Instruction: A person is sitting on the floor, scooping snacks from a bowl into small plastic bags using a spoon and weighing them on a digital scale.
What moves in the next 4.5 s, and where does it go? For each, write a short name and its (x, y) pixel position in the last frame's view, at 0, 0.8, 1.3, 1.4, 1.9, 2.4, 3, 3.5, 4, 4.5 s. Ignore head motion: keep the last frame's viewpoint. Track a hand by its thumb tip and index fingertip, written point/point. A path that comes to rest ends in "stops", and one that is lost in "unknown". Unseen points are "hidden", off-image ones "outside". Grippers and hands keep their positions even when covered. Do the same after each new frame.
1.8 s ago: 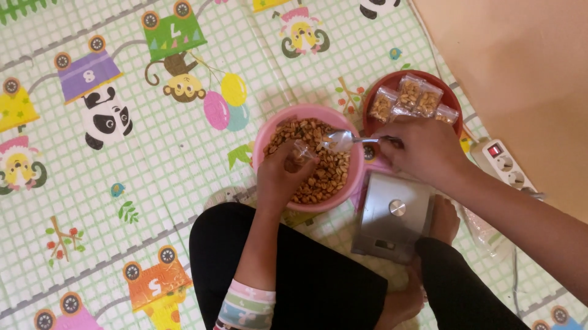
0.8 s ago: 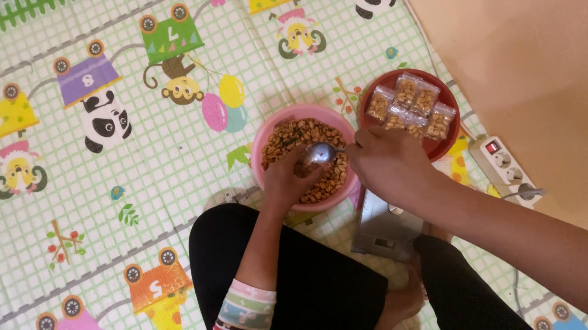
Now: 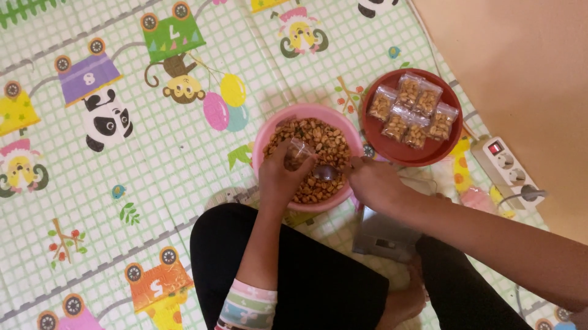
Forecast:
metal spoon: (344, 171) (337, 174) (346, 167) (352, 160) (352, 141) (348, 138) (351, 140) (352, 143) (352, 141) (359, 119)
small clear zip bag of snacks: (297, 154) (297, 154) (299, 154) (300, 154) (305, 158) (312, 161) (312, 162) (313, 164) (313, 164) (314, 157)
left hand: (320, 160)/(295, 146) (319, 158)/(295, 142) (318, 159)/(294, 143) (319, 160)/(297, 144) (320, 167)/(303, 146) (314, 165)/(306, 148) (320, 171)/(316, 156) (324, 175)/(318, 159) (325, 172)/(318, 158) (318, 161)/(316, 159)
right hand: (355, 180)/(358, 179) (343, 179)/(350, 180) (361, 169)/(358, 165) (371, 163)/(367, 158) (370, 148)/(368, 142) (358, 139)/(373, 146) (368, 140)/(379, 145) (366, 143)/(380, 149) (364, 140)/(381, 148) (376, 124)/(386, 126)

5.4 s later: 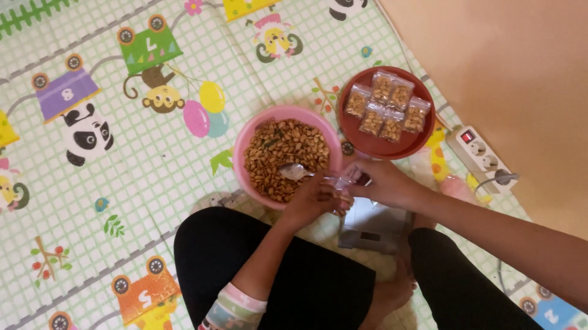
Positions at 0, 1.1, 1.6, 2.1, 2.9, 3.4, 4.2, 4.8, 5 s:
small clear zip bag of snacks: (336, 189) (382, 197) (382, 197) (382, 197) (382, 197) (381, 199) (382, 202) (372, 224) (366, 214)
left hand: (345, 206)/(341, 177) (342, 214)/(337, 218) (339, 212)/(335, 220) (342, 212)/(338, 220) (344, 214)/(339, 223) (343, 213)/(340, 222) (347, 218)/(341, 224) (363, 225)/(366, 215) (363, 211)/(366, 209)
right hand: (346, 192)/(347, 175) (425, 220)/(433, 225) (425, 236)/(430, 224) (427, 233)/(433, 226) (426, 224)/(436, 228) (392, 196)/(388, 182) (395, 204)/(390, 193) (371, 212)/(367, 209) (373, 204)/(375, 195)

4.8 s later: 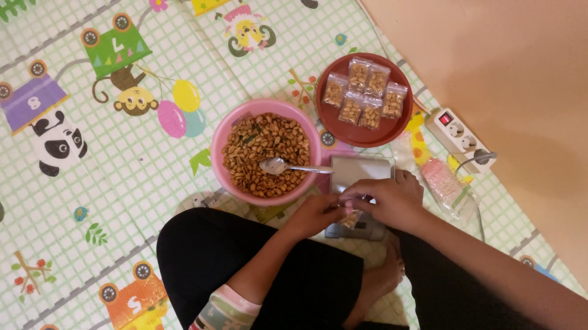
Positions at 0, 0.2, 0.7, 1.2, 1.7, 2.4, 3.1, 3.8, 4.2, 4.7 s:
small clear zip bag of snacks: (350, 215) (344, 206) (343, 204) (341, 204) (342, 204) (344, 207) (346, 209) (349, 210) (349, 201) (334, 185)
left hand: (344, 216)/(347, 205) (343, 202)/(347, 200) (340, 199)/(343, 195) (342, 204)/(342, 198) (341, 203)/(342, 197) (346, 204)/(347, 200) (345, 207)/(346, 203) (351, 209)/(352, 205) (352, 207)/(355, 202) (339, 196)/(332, 190)
right hand: (350, 203)/(346, 200) (351, 194)/(354, 185) (349, 195)/(357, 194) (352, 193)/(359, 192) (350, 193)/(354, 190) (345, 193)/(342, 191) (339, 197)/(336, 193) (344, 194)/(350, 194) (351, 182)/(355, 179) (342, 201)/(346, 189)

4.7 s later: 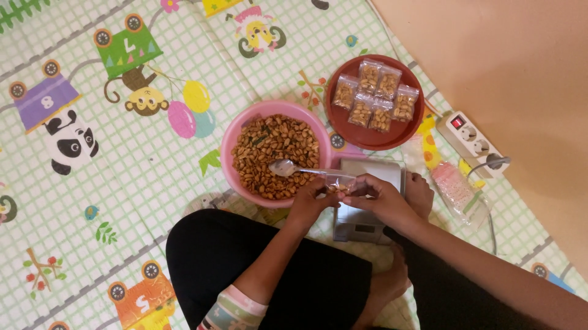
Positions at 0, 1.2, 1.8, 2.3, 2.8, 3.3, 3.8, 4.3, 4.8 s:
left hand: (343, 197)/(336, 192) (347, 199)/(339, 179) (347, 202)/(340, 184) (345, 195)/(340, 183) (339, 184)/(337, 178) (344, 198)/(337, 177) stops
right hand: (346, 202)/(350, 190) (355, 190)/(356, 194) (352, 193)/(350, 182) (348, 199)/(349, 177) (350, 199)/(351, 176) (348, 199)/(351, 174) (349, 195)/(350, 178) (347, 193)/(347, 177) (348, 199)/(347, 180)

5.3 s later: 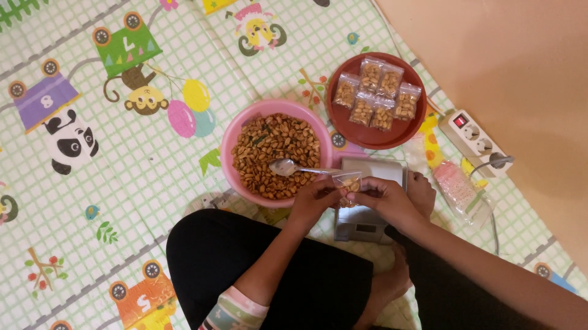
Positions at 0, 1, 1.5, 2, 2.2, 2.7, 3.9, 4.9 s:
small clear zip bag of snacks: (348, 189) (349, 193) (346, 185) (342, 180) (343, 180) (342, 183) (343, 189) (388, 118)
left hand: (341, 195)/(339, 192) (343, 197)/(340, 194) (345, 191)/(338, 190) (341, 191)/(333, 178) (341, 192)/(334, 178) (348, 201)/(337, 185) (344, 195)/(334, 191) (339, 190)/(338, 180)
right hand: (350, 198)/(352, 193) (354, 189)/(353, 193) (354, 192)/(351, 185) (349, 195)/(348, 176) (350, 197)/(350, 178) (353, 197)/(349, 186) (351, 195)/(349, 193) (397, 118)/(404, 115)

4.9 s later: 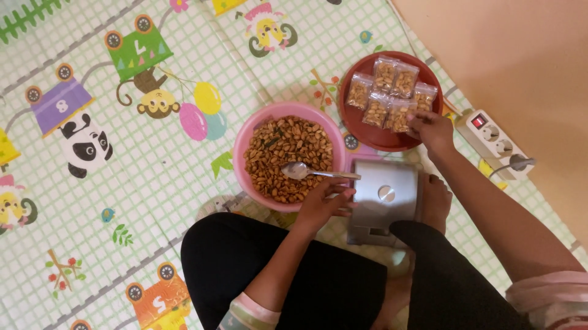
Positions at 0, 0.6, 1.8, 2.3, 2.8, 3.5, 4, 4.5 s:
right hand: (409, 117)/(416, 113) (401, 113)/(409, 111) (390, 126)/(396, 113) (373, 135)/(385, 109) (378, 135)/(386, 110) (411, 126)/(418, 103) (378, 141)/(391, 117) (436, 134)/(442, 132)

